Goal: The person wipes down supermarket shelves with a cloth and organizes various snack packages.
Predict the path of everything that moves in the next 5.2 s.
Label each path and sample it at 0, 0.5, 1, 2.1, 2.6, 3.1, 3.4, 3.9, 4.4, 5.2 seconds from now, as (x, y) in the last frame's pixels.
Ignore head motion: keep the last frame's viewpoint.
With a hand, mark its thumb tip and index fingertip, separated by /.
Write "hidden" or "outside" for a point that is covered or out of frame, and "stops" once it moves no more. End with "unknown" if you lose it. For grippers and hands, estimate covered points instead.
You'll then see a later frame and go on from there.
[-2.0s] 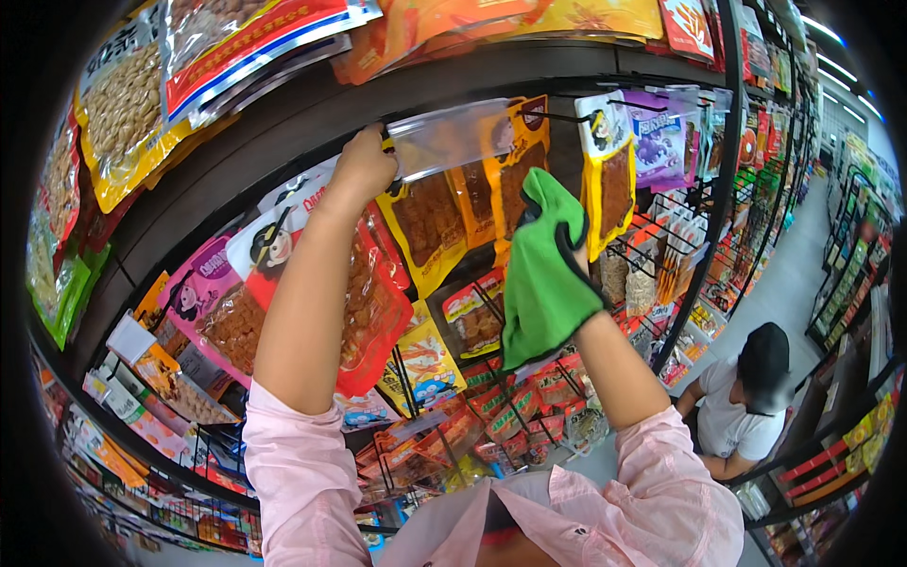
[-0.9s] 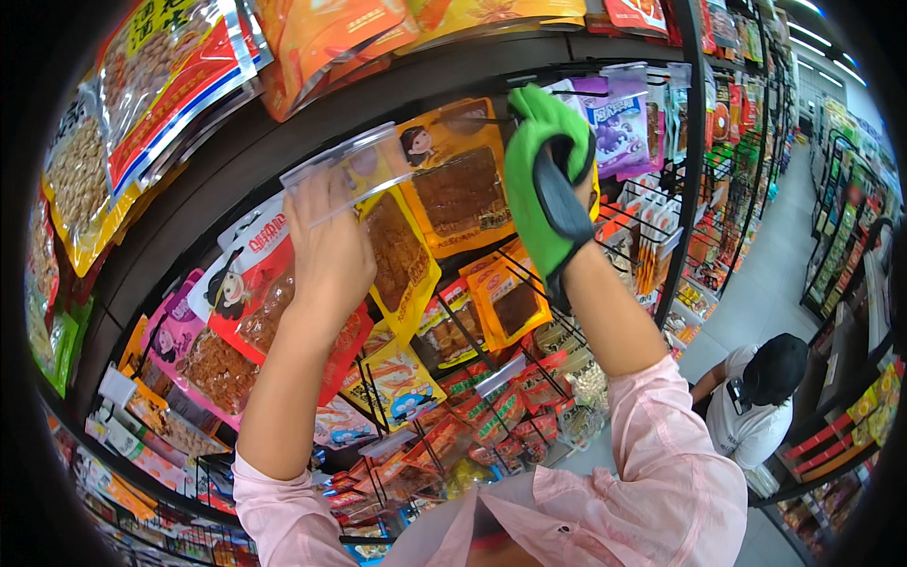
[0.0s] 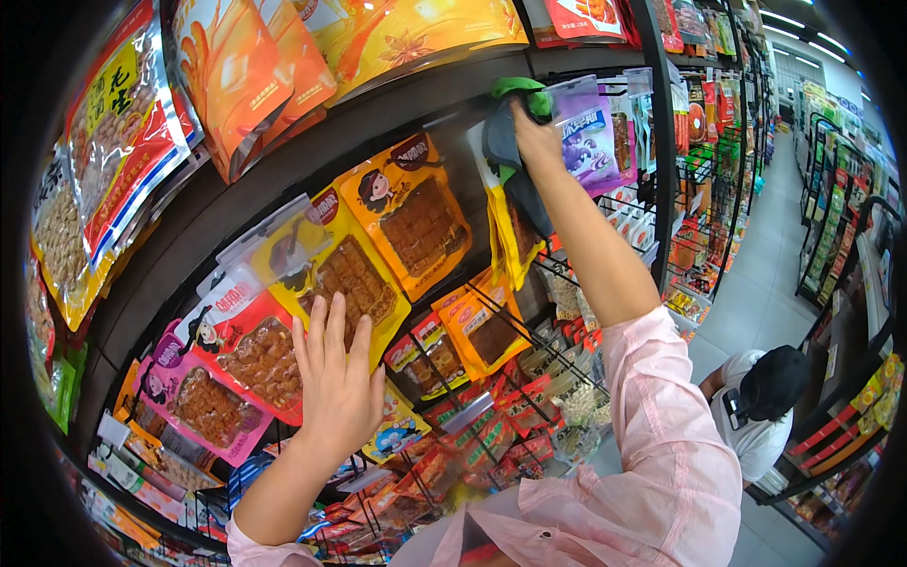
green and gray cleaning cloth: (510, 149) (599, 178) (571, 89) (578, 64) (634, 152) (623, 193) (643, 220) (715, 224) (558, 453) (731, 68)
left hand: (371, 374)/(364, 322) (387, 395)/(378, 347) (389, 401)/(382, 355) (386, 409)/(374, 368) (389, 410)/(374, 372) (404, 418)/(397, 377) (393, 444)/(399, 399) (414, 559)/(418, 524) (516, 536)/(530, 494) (558, 434)/(555, 419)
right hand: (509, 101)/(522, 99) (595, 135)/(592, 131) (556, 81)/(565, 77) (561, 72)/(565, 64) (609, 70)/(617, 66) (614, 159)/(615, 147) (658, 194)/(655, 183) (748, 181)/(746, 187) (566, 471)/(587, 444) (737, 58)/(732, 37)

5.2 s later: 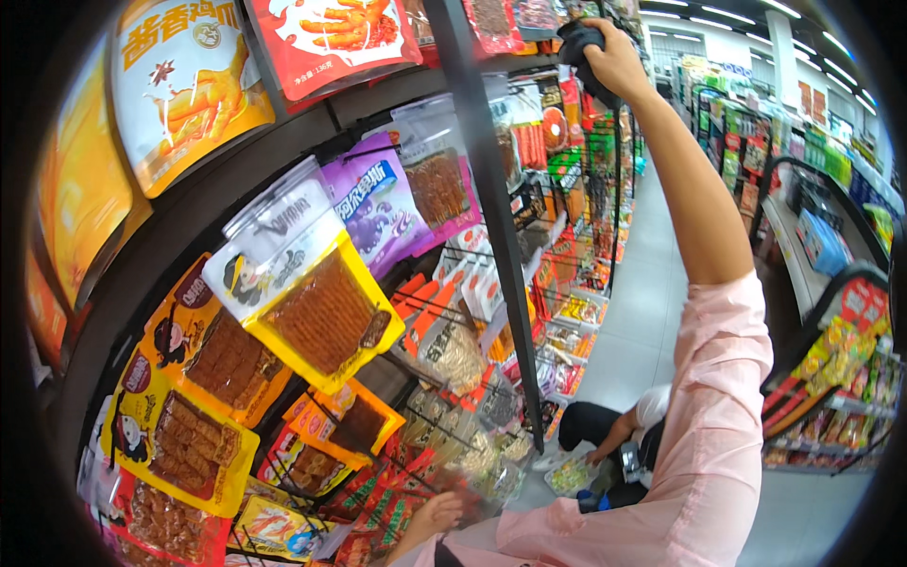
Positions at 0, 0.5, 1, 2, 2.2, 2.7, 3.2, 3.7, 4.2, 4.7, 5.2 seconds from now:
green and gray cleaning cloth: (584, 60) (546, 65) (515, 72) (526, 173) (527, 189) (621, 232) (732, 519) outside outside outside hidden
left hand: (455, 510)/(450, 492) (428, 504)/(427, 502) (433, 495)/(433, 493) (433, 501)/(434, 498) (433, 508)/(434, 505) (441, 549)/(439, 530) outside outside outside unknown
right hand: (591, 45)/(585, 20) (447, 69)/(435, 64) (504, 71)/(484, 65) (472, 134)/(489, 118) (485, 151)/(503, 151) (636, 179)/(625, 183) (780, 496)/(769, 469) outside outside outside unknown

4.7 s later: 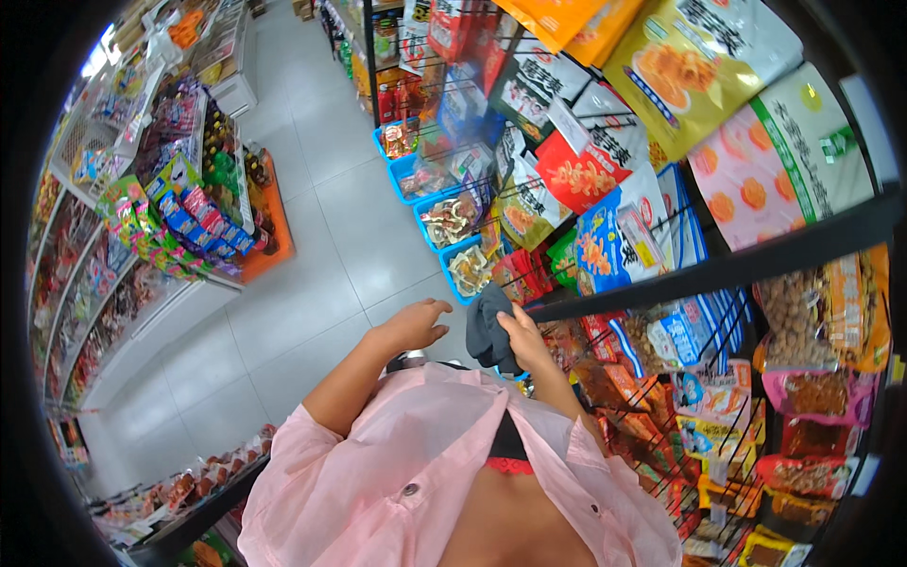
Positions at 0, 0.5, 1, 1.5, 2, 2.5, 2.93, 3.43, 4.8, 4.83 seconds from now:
green and gray cleaning cloth: (489, 329) (423, 238) (464, 180) (497, 153) (506, 146) (442, 179) (431, 226) (519, 217) (518, 209) (517, 209)
left hand: (447, 333)/(450, 313) (399, 192)/(407, 178) (517, 122)/(537, 122) (548, 105)/(564, 110) (535, 126)/(552, 126) (531, 151)/(543, 153) (525, 151)/(539, 149) (485, 150)/(506, 142) (461, 150)/(477, 143) (461, 150)/(477, 143)
right hand: (499, 316)/(492, 306) (441, 247)/(435, 232) (480, 189)/(506, 186) (523, 162)/(508, 152) (532, 132)/(530, 143) (469, 183)/(457, 178) (460, 244)/(452, 225) (555, 219)/(540, 216) (519, 205)/(543, 212) (518, 207)/(542, 214)

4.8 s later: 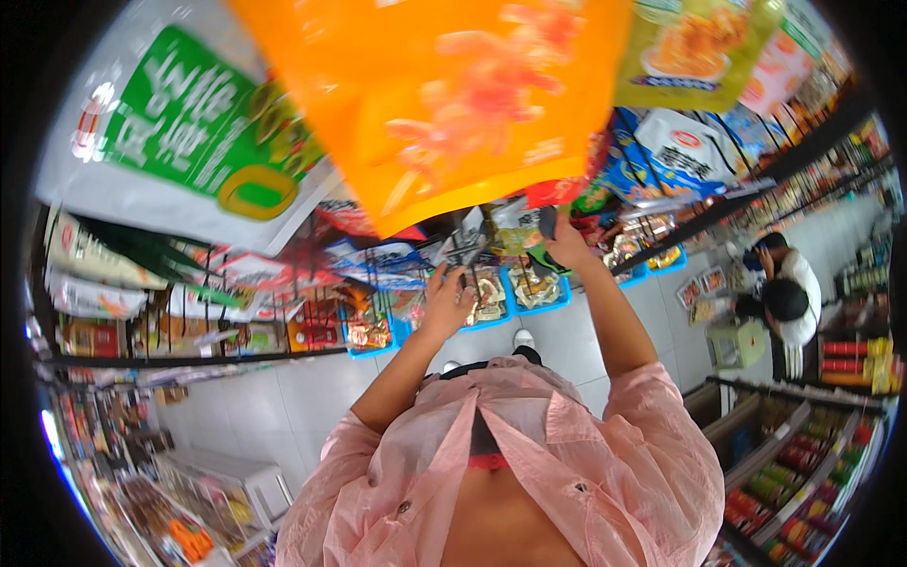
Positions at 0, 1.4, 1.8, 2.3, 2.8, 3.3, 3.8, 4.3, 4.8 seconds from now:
green and gray cleaning cloth: (544, 241) (409, 277) (423, 261) (419, 274) (420, 281) (421, 288) (423, 296) (408, 314) (394, 332)
left hand: (469, 292)/(463, 269) (365, 364)/(361, 345) (370, 376)/(366, 358) (376, 353)/(370, 334) (397, 340)/(402, 331) (385, 309)/(398, 309) (365, 267)/(383, 258) (377, 316)/(380, 311) (363, 276)/(361, 263)
right hand: (545, 241)/(555, 216) (410, 252)/(408, 251) (395, 222)/(404, 219) (410, 244)/(419, 232) (384, 237)/(391, 220) (415, 257)/(421, 236) (430, 262)/(427, 265) (391, 224)/(384, 229) (392, 304)/(389, 309)

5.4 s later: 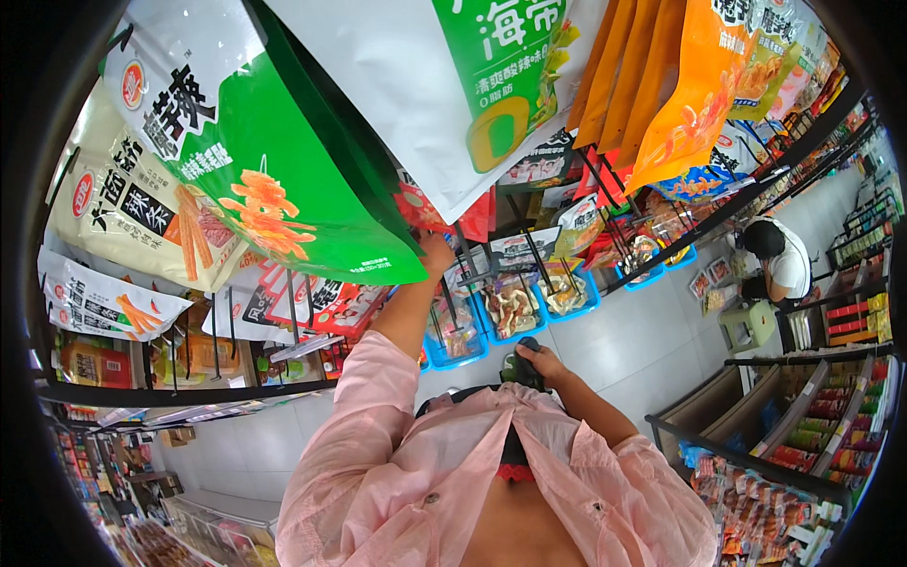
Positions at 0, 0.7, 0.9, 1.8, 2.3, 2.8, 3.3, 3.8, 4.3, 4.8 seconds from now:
green and gray cleaning cloth: (523, 366) (520, 360) (522, 366) (522, 365) (524, 365) (525, 364) (524, 364) (532, 368) (530, 367) (540, 344)
left hand: (447, 249)/(435, 226) (453, 289)/(440, 261) (452, 288)/(444, 266) (454, 292)/(448, 275) (453, 293)/(447, 273) (454, 294)/(449, 273) (456, 296)/(447, 275) (446, 269)/(439, 258) (446, 282)/(433, 259) (450, 287)/(442, 277)
right hand: (519, 345)/(516, 351) (512, 340)/(511, 346) (519, 342)/(516, 349) (522, 340)/(520, 347) (523, 342)/(521, 349) (523, 341)/(521, 349) (522, 340)/(521, 348) (528, 344)/(526, 352) (527, 346)/(525, 353) (554, 311)/(537, 320)

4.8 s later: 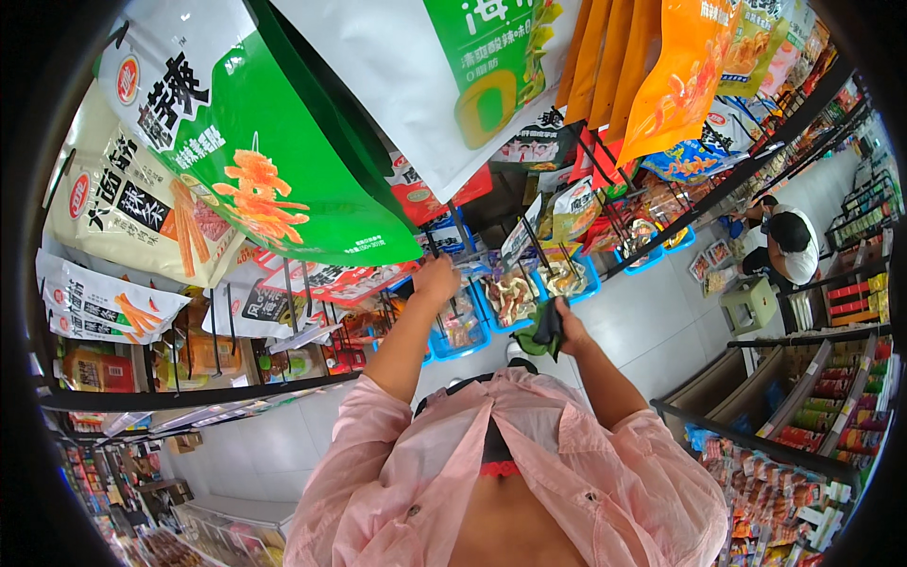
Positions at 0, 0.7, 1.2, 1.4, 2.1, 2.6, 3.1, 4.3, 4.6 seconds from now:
green and gray cleaning cloth: (544, 330) (521, 338) (413, 310) (411, 312) (406, 317) (428, 334) (408, 317) (392, 391) (387, 395)
left hand: (454, 272)/(447, 263) (439, 340)/(433, 324) (391, 381)/(387, 366) (378, 398)/(373, 384) (365, 411)/(362, 398) (363, 401)/(362, 387) (378, 400)/(379, 388) (330, 424)/(329, 409) (324, 427)/(323, 412)
right hand: (559, 296)/(542, 306) (524, 305)/(509, 320) (423, 270)/(404, 284) (415, 245)/(398, 252) (412, 288)/(404, 287) (447, 302)/(426, 306) (403, 306)/(410, 294) (391, 362)/(385, 370) (385, 380)/(386, 380)

